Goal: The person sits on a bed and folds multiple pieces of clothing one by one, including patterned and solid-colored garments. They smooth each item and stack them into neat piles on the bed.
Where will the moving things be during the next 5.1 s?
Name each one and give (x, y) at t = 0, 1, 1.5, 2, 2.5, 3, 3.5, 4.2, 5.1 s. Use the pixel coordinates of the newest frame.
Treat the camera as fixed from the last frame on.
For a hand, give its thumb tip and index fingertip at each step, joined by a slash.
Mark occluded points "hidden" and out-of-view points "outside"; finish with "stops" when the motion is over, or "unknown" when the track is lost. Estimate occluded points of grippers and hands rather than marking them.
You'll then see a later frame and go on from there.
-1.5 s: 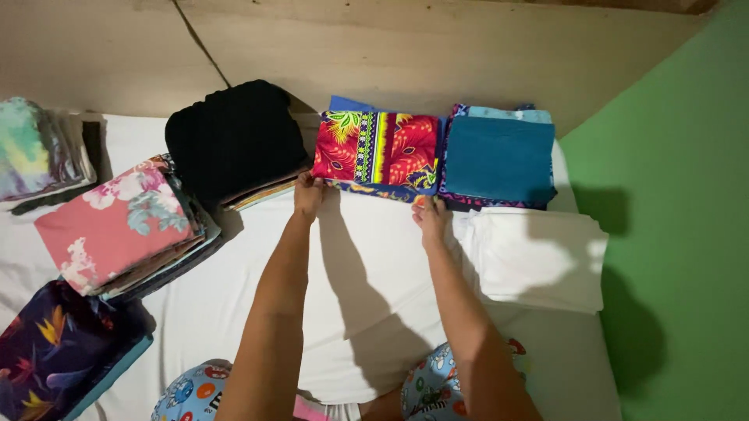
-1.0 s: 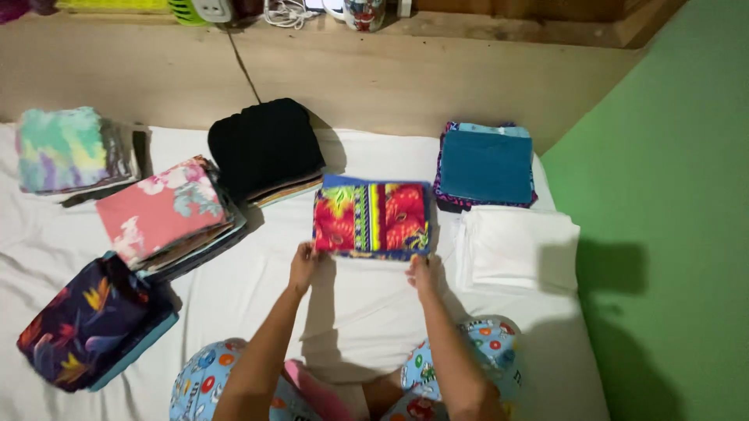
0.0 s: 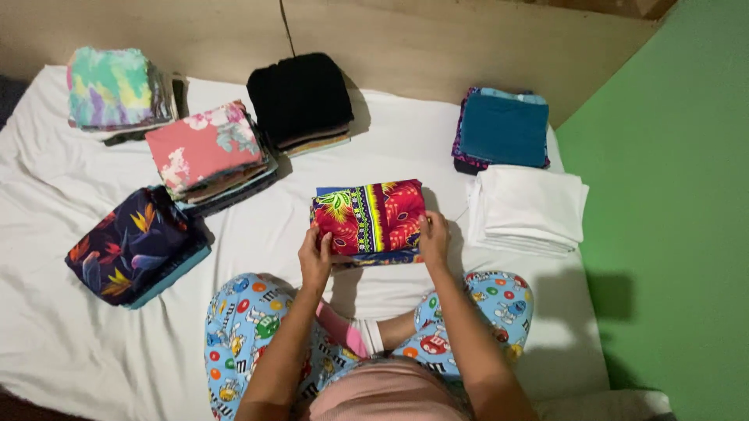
red and yellow patterned cloth: (370, 218) (373, 223) (373, 223) (373, 223) (373, 223) (373, 223) (373, 223) (361, 177) (371, 218)
left hand: (331, 232)/(327, 230) (348, 226)/(347, 206) (356, 219)/(354, 199) (353, 200)/(349, 177) (369, 219)/(371, 197) (358, 215)/(357, 196) (336, 233)/(316, 216) (329, 221)/(325, 215) (329, 217)/(321, 218)
right hand: (423, 215)/(423, 213) (396, 210)/(403, 205) (374, 213)/(373, 195) (380, 203)/(384, 185) (375, 216)/(370, 199) (393, 207)/(390, 191) (358, 270)/(359, 237) (374, 186)/(382, 171) (399, 214)/(413, 206)

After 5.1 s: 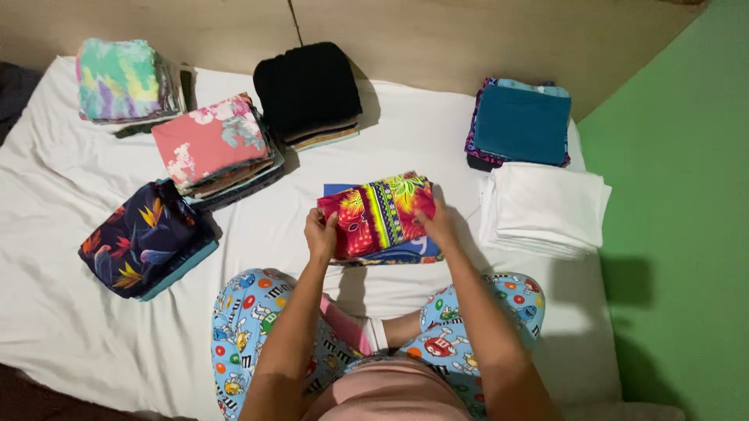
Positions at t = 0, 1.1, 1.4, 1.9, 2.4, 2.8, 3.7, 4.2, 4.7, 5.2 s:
red and yellow patterned cloth: (377, 215) (372, 241) (375, 224) stops
left hand: (335, 213)/(326, 214) (330, 280)/(342, 261) (333, 242)/(327, 239) (328, 226)/(320, 224) (325, 222)/(327, 222) (322, 226)/(322, 225) (371, 219)/(367, 193) (364, 217)/(365, 196) (365, 204)/(357, 188) (347, 227)/(348, 205)
right hand: (405, 213)/(420, 205) (424, 270)/(408, 266) (422, 230)/(424, 242) (419, 212)/(419, 214) (417, 213)/(420, 214) (419, 214)/(420, 222) (377, 220)/(370, 198) (386, 215)/(384, 195) (398, 201)/(403, 187) (403, 227)/(408, 206)

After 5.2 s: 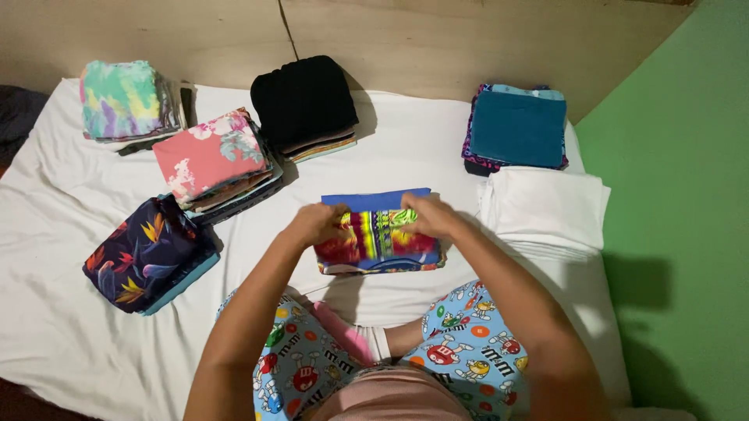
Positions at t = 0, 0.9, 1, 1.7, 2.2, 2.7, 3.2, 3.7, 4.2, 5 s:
red and yellow patterned cloth: (374, 234) (378, 215) (379, 218) (382, 220) (376, 223) (376, 223) (376, 223) (377, 227) (379, 214) (391, 190)
left hand: (345, 237)/(346, 215) (328, 227)/(326, 233) (330, 235)/(326, 237) (329, 198)/(328, 206) (351, 197)/(345, 174) (360, 220)/(359, 198) (343, 227)/(340, 205) (344, 242)/(336, 218) (310, 250)/(305, 241) (361, 200)/(346, 186)
right hand: (400, 235)/(405, 215) (423, 227)/(432, 232) (427, 229)/(434, 232) (428, 226)/(436, 233) (405, 210)/(404, 187) (376, 215)/(373, 195) (392, 206)/(392, 188) (369, 219)/(378, 205) (390, 217)/(396, 206) (435, 194)/(438, 194)

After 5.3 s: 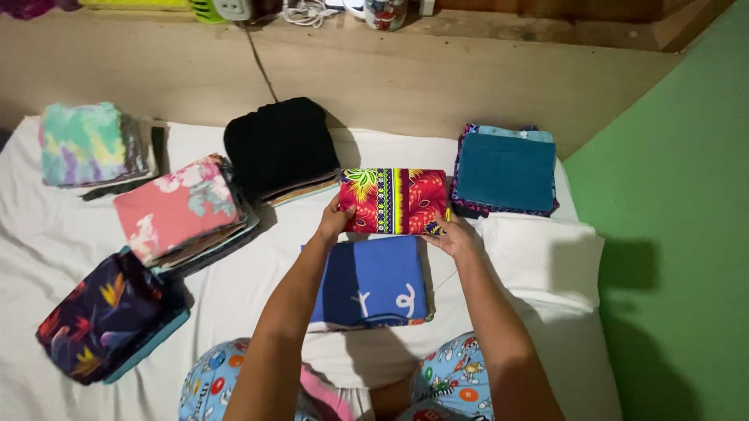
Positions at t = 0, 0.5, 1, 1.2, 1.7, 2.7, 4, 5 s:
red and yellow patterned cloth: (393, 201) (393, 187) (392, 181) stops
left hand: (357, 203)/(347, 189) (353, 197)/(346, 189) (350, 236)/(348, 210) (344, 264)/(342, 241) (325, 268)/(320, 246) (344, 258)/(337, 238) (294, 275)/(309, 271) (336, 270)/(328, 273)
right hand: (433, 212)/(437, 204) (436, 198)/(440, 196) (378, 242)/(395, 220) (341, 277)/(340, 255) (385, 253)/(388, 231) (387, 243)/(395, 225) (372, 320)/(353, 303) (337, 295)/(331, 273)

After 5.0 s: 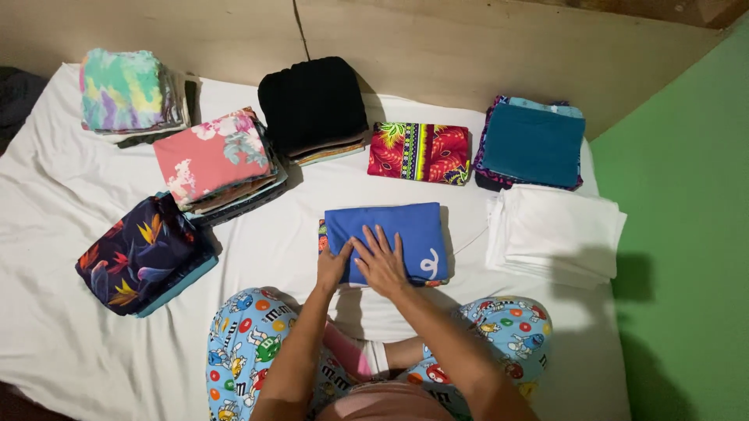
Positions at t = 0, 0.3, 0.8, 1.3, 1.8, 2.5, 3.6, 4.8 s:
blue shirt with white print: (385, 244) (385, 245) (386, 240) (352, 192) (359, 224) (361, 257) hidden hidden
navy cloth with orange flowers: (323, 237) (323, 237) (323, 237) (384, 259) (450, 247) (390, 200) (376, 227) (371, 243)
left hand: (355, 237)/(346, 240) (356, 244)/(344, 242) (359, 231)/(344, 224) (320, 189)/(310, 173) (341, 224)/(333, 203) (292, 205)/(327, 201) (330, 207)/(309, 188) (349, 208)/(336, 183)
right hand: (356, 259)/(351, 238) (391, 246)/(394, 222) (445, 226)/(444, 225) (409, 243)/(430, 237) (467, 231)/(483, 216) (428, 193)/(437, 185) (419, 223)/(447, 216) (401, 218)/(406, 198)

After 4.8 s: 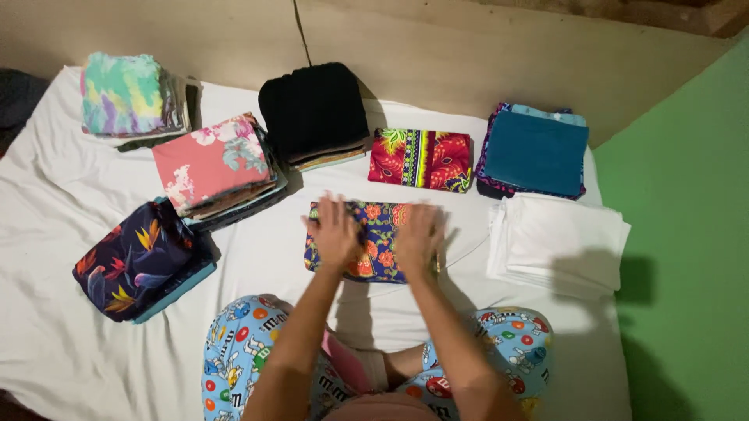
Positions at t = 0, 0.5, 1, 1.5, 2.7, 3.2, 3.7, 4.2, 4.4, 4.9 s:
red and yellow patterned cloth: (421, 160) (421, 160) (421, 160) (421, 160) (424, 165) (375, 235) (376, 242) stops
left hand: (353, 216)/(341, 191) (349, 226)/(347, 206) (369, 235)/(367, 213) (345, 233)/(343, 212) (381, 232)/(380, 213) (331, 221)/(325, 217) (332, 239)/(322, 224) (379, 234)/(378, 213) (373, 241)/(376, 220) (348, 227)/(315, 206)
right hand: (405, 227)/(410, 206) (407, 225)/(408, 204) (378, 238)/(377, 216) (389, 237)/(389, 216) (446, 176)/(448, 181) (408, 249)/(403, 249) (420, 254)/(434, 250) (384, 233)/(379, 212) (383, 238)/(379, 218) (393, 234)/(413, 208)

